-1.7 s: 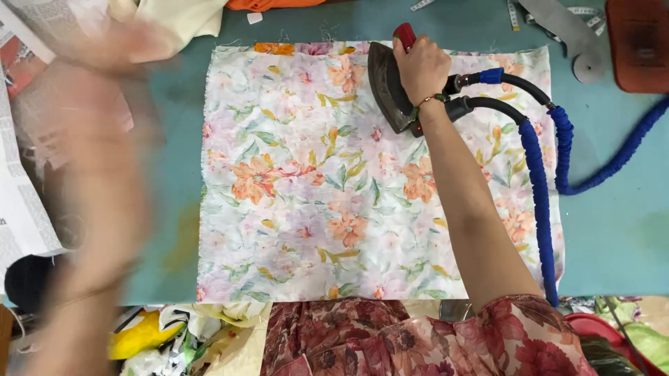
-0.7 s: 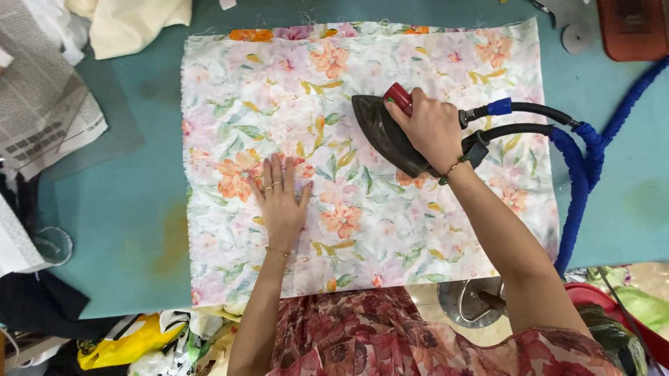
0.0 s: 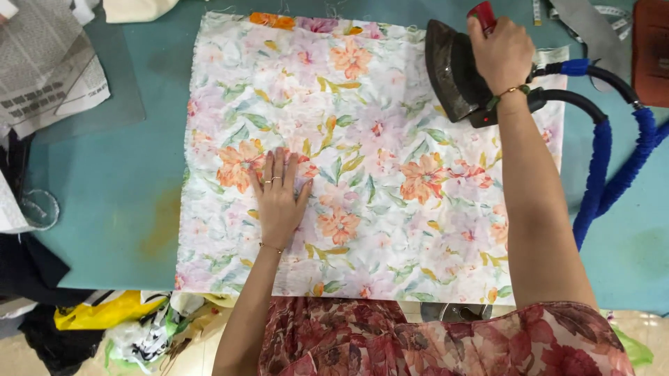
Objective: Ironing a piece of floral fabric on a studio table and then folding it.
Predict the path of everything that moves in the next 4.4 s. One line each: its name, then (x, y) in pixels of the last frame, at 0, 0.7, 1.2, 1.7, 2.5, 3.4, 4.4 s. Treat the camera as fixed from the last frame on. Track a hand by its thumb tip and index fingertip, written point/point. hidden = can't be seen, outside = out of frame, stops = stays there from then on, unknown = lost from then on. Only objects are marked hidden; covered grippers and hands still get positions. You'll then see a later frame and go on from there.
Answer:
steam iron with red handle: (465, 73) (421, 178) (328, 248) (244, 163) (250, 110) (219, 173) (231, 79)
left hand: (309, 182)/(292, 154) (310, 182)/(291, 155) (241, 204)/(216, 181) (204, 207)/(177, 191) (196, 171)/(184, 169) (173, 188)/(159, 178) (170, 51)/(165, 41)
right hand: (472, 22)/(494, 35) (413, 158)/(442, 157) (311, 258)/(337, 241) (215, 145)/(249, 138) (221, 78)/(254, 75) (192, 165)/(227, 152) (200, 49)/(238, 49)

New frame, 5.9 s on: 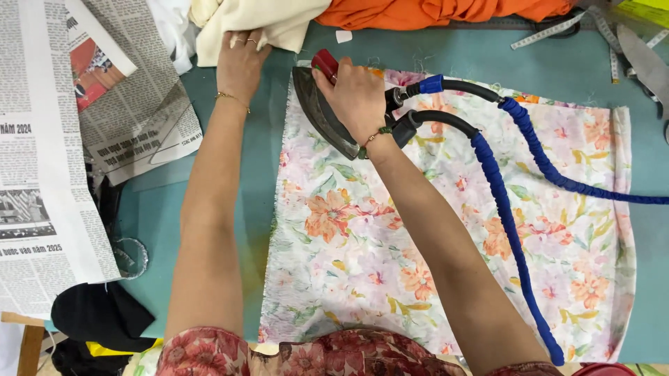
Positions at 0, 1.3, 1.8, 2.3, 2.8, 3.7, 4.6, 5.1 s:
steam iron with red handle: (334, 110) (414, 309) (440, 242) (431, 172) (433, 156) (379, 146) (386, 165) (339, 149)
left hand: (257, 57)/(268, 46) (336, 266)/(321, 243) (370, 262)/(355, 233) (364, 253)/(351, 225) (362, 247)/(346, 220) (301, 194)/(291, 176) (289, 167)/(285, 153) (277, 165)/(274, 149)
right hand: (314, 71)/(343, 80) (397, 312)/(422, 298) (433, 224)/(458, 222) (423, 137)/(450, 141) (427, 119)/(455, 125) (367, 109)/(395, 116) (375, 134)/(405, 131) (322, 115)/(352, 114)

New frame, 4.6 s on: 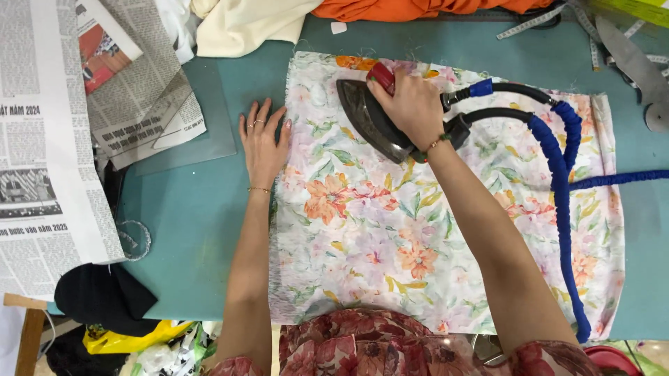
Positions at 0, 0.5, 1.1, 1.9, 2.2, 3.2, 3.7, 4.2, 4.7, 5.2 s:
steam iron with red handle: (380, 116) (335, 102) (380, 113) (450, 101) (432, 161) (502, 207) (506, 134) (504, 102) (520, 138) (487, 154)
left hand: (287, 124)/(283, 111) (275, 122)/(273, 107) (284, 122)/(286, 109) (286, 121)/(286, 108) (287, 119)/(287, 106) (338, 146)/(326, 124) (413, 193)/(403, 165) (418, 184)/(406, 155) (419, 184)/(409, 154) (408, 176)/(393, 151)
right hand: (369, 83)/(397, 82) (318, 66)/(347, 68) (370, 72)/(397, 79) (454, 55)/(477, 72) (429, 133)/(455, 141) (503, 183)/(524, 188) (505, 97)/(527, 104) (505, 56)/(527, 67) (522, 104)/(546, 112) (481, 131)/(505, 131)

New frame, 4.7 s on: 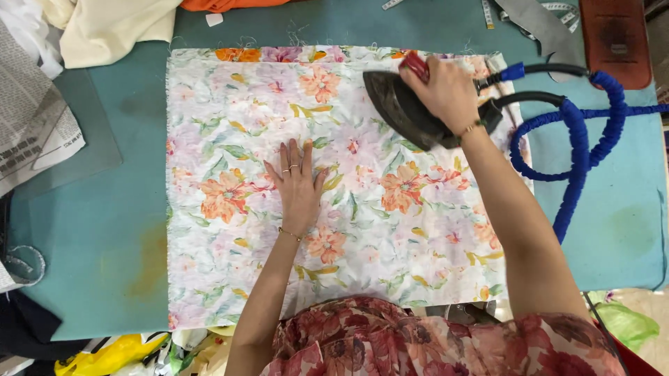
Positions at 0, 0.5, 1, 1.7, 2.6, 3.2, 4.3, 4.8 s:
steam iron with red handle: (411, 107) (377, 130) (363, 74) (395, 170) (451, 80) (455, 154) (483, 117) (483, 98)
left hand: (326, 171)/(308, 142) (314, 165)/(292, 142) (312, 169)/(289, 147) (329, 170)/(314, 143) (320, 170)/(307, 141) (357, 212)/(349, 182) (368, 218)/(358, 188) (366, 211)/(355, 184)
right hand: (402, 72)/(431, 75) (363, 107)/(391, 103) (346, 31)/(376, 36) (390, 149)/(418, 152) (465, 29)/(485, 47) (463, 118)/(483, 133) (501, 71)/(515, 90) (504, 48)/(517, 69)

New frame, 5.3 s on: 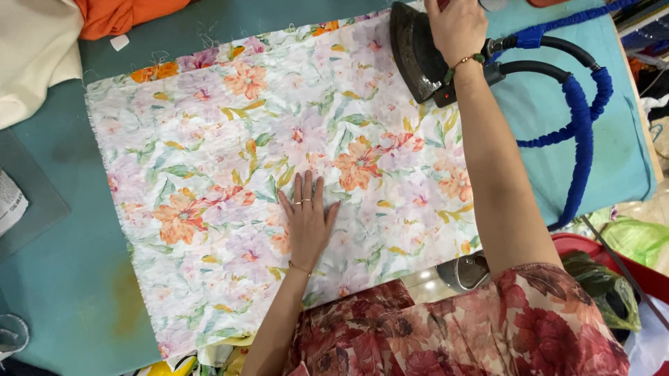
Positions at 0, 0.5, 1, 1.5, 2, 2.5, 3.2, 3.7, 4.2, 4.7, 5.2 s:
steam iron with red handle: (424, 53) (416, 153) (391, 254) (337, 189) (290, 196) (214, 295) (203, 302) (183, 273) (167, 218) (164, 220) (145, 158)
left hand: (338, 203)/(319, 179) (344, 217)/(322, 191) (318, 232)/(294, 207) (228, 266)/(188, 261) (213, 278)/(175, 275) (163, 309)/(127, 308) (135, 319)/(119, 313) (159, 302)/(128, 303) (163, 268)/(123, 266) (158, 257)/(117, 253) (151, 253)/(110, 250)
right hand: outside/(449, 6) (411, 116)/(440, 121) (381, 245)/(409, 238) (319, 172)/(350, 160) (263, 180)/(295, 167) (192, 308)/(217, 278) (183, 312)/(206, 283) (157, 277)/(183, 246) (125, 204)/(161, 184) (129, 213)/(162, 191) (98, 132)/(134, 119)

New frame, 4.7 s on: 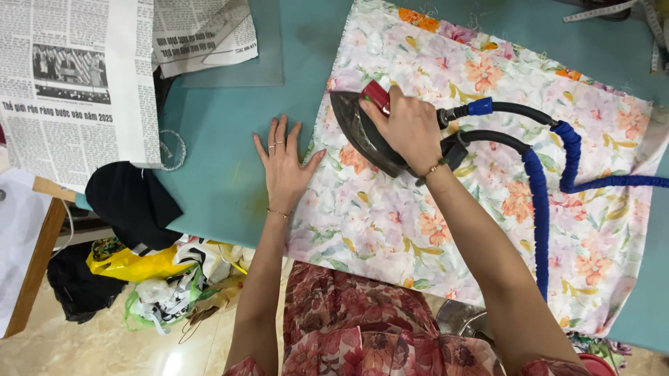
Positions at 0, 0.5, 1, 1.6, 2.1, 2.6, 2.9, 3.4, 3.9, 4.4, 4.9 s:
steam iron with red handle: (375, 131) (383, 70) (385, 40) (391, 59) (412, 156) (461, 201) (496, 178) (550, 181) (564, 321) (635, 280) hidden
right hand: (362, 104)/(392, 107) (379, 24)/(404, 35) outside (384, 9)/(414, 19) (404, 130)/(433, 134) (459, 179)/(484, 187) (503, 146)/(525, 159) (566, 143)/(586, 155) (561, 312)/(584, 308) (644, 258)/(663, 269) unknown

